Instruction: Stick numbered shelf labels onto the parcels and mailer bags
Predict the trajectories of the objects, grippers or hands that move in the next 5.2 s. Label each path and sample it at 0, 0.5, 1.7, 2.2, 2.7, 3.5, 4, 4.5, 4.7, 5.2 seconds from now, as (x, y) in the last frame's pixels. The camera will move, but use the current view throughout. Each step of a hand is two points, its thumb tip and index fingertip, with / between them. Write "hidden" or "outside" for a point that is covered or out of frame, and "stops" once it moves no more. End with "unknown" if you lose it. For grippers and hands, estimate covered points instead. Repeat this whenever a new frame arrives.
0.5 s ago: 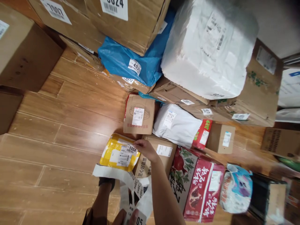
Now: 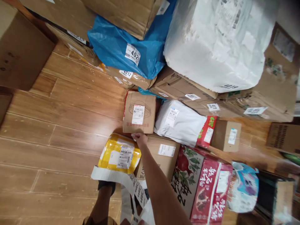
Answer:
strip of numbered labels: (135, 200) (130, 197) hidden hidden outside (212, 187) (212, 188) (215, 188) (215, 187) outside
flat brown cardboard box: hidden hidden (217, 170) (217, 170) (217, 170) (217, 170) (215, 168) (212, 176) (217, 171) (224, 176)
white label 5005: hidden hidden hidden hidden outside (221, 177) hidden hidden hidden hidden
white label 5006: hidden hidden hidden hidden hidden (211, 184) (211, 185) (215, 186) (215, 184) outside

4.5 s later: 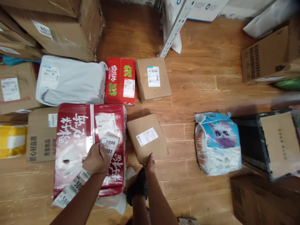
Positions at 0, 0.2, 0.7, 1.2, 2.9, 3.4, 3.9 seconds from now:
strip of numbered labels: (109, 145) (109, 144) outside outside hidden hidden (74, 223)
flat brown cardboard box: (147, 137) (146, 128) stops
white label 5006: (110, 142) (111, 140) outside outside (112, 189) hidden hidden
left hand: (101, 144)/(100, 143) (101, 143)/(101, 141) outside outside unknown
right hand: (155, 151)/(149, 153) (147, 146)/(144, 150) outside/(93, 212) outside (117, 179)/(113, 182) (109, 175)/(110, 171) (85, 216)/(86, 218)

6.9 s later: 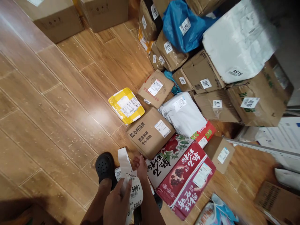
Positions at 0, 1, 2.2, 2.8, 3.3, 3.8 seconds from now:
strip of numbered labels: (133, 191) (127, 185) (118, 175) (112, 179) (117, 177) (118, 177)
small white numbered label: hidden (130, 168) (127, 129) (128, 124) hidden hidden
left hand: (128, 181)/(128, 184) (128, 177)/(128, 170) (113, 168)/(114, 178) (108, 170)/(112, 179) (110, 170)/(114, 177) (112, 170)/(114, 181)

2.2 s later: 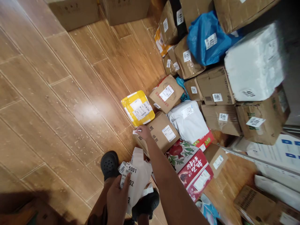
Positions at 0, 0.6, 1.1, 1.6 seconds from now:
strip of numbered labels: (134, 178) (128, 182) (132, 180) (135, 181)
small white numbered label: (137, 132) (137, 125) hidden hidden
right hand: (134, 130)/(136, 131) (135, 123)/(135, 124) unknown

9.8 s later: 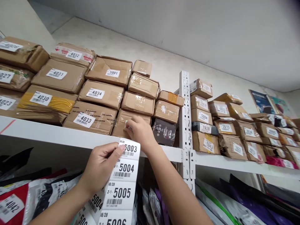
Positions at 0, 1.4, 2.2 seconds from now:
strip of numbered labels: (122, 181) (145, 162) (128, 163)
white label 5003: (128, 149) (138, 109) (140, 101)
left hand: (125, 145)/(123, 158) (144, 116)/(137, 117) (136, 115)/(132, 124)
right hand: (128, 128)/(128, 125) (141, 105)/(139, 105) (142, 101)/(141, 102)

